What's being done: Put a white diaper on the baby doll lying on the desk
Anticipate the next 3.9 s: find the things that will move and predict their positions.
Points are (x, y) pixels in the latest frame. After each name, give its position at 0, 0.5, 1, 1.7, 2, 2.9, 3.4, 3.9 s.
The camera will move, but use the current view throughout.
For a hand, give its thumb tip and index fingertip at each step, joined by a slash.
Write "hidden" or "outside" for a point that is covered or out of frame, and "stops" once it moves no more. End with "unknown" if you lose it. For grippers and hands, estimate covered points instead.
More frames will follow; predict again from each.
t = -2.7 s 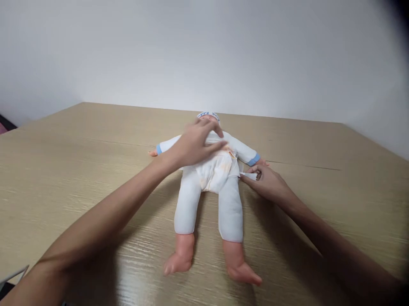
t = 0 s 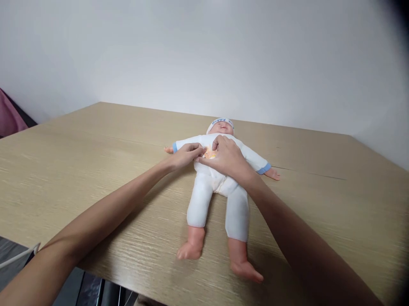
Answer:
left hand: (210, 148)/(200, 156) (213, 151)/(201, 151) (199, 149)/(196, 154) (189, 147)/(186, 152) (190, 147)/(186, 154) (209, 147)/(205, 155) (214, 148)/(205, 146) outside
right hand: (198, 156)/(214, 149) (213, 150)/(213, 146) (212, 150)/(209, 144) (209, 142)/(201, 146) (199, 156)/(199, 166) (198, 158)/(197, 142) (200, 156)/(197, 135) outside

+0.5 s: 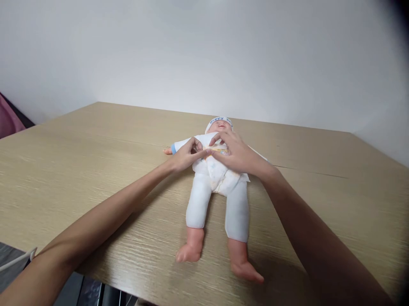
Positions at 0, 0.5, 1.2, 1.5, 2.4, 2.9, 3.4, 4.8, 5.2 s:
left hand: (212, 150)/(201, 150) (198, 148)/(195, 154) (188, 147)/(185, 152) (189, 147)/(185, 153) (208, 146)/(204, 154) (213, 147)/(204, 146) outside outside (190, 144)/(185, 134)
right hand: (213, 149)/(212, 145) (211, 150)/(208, 144) (208, 141)/(200, 145) (198, 156)/(198, 166) (197, 158)/(197, 142) (199, 155)/(195, 135) outside (295, 236)/(292, 233) (249, 157)/(255, 147)

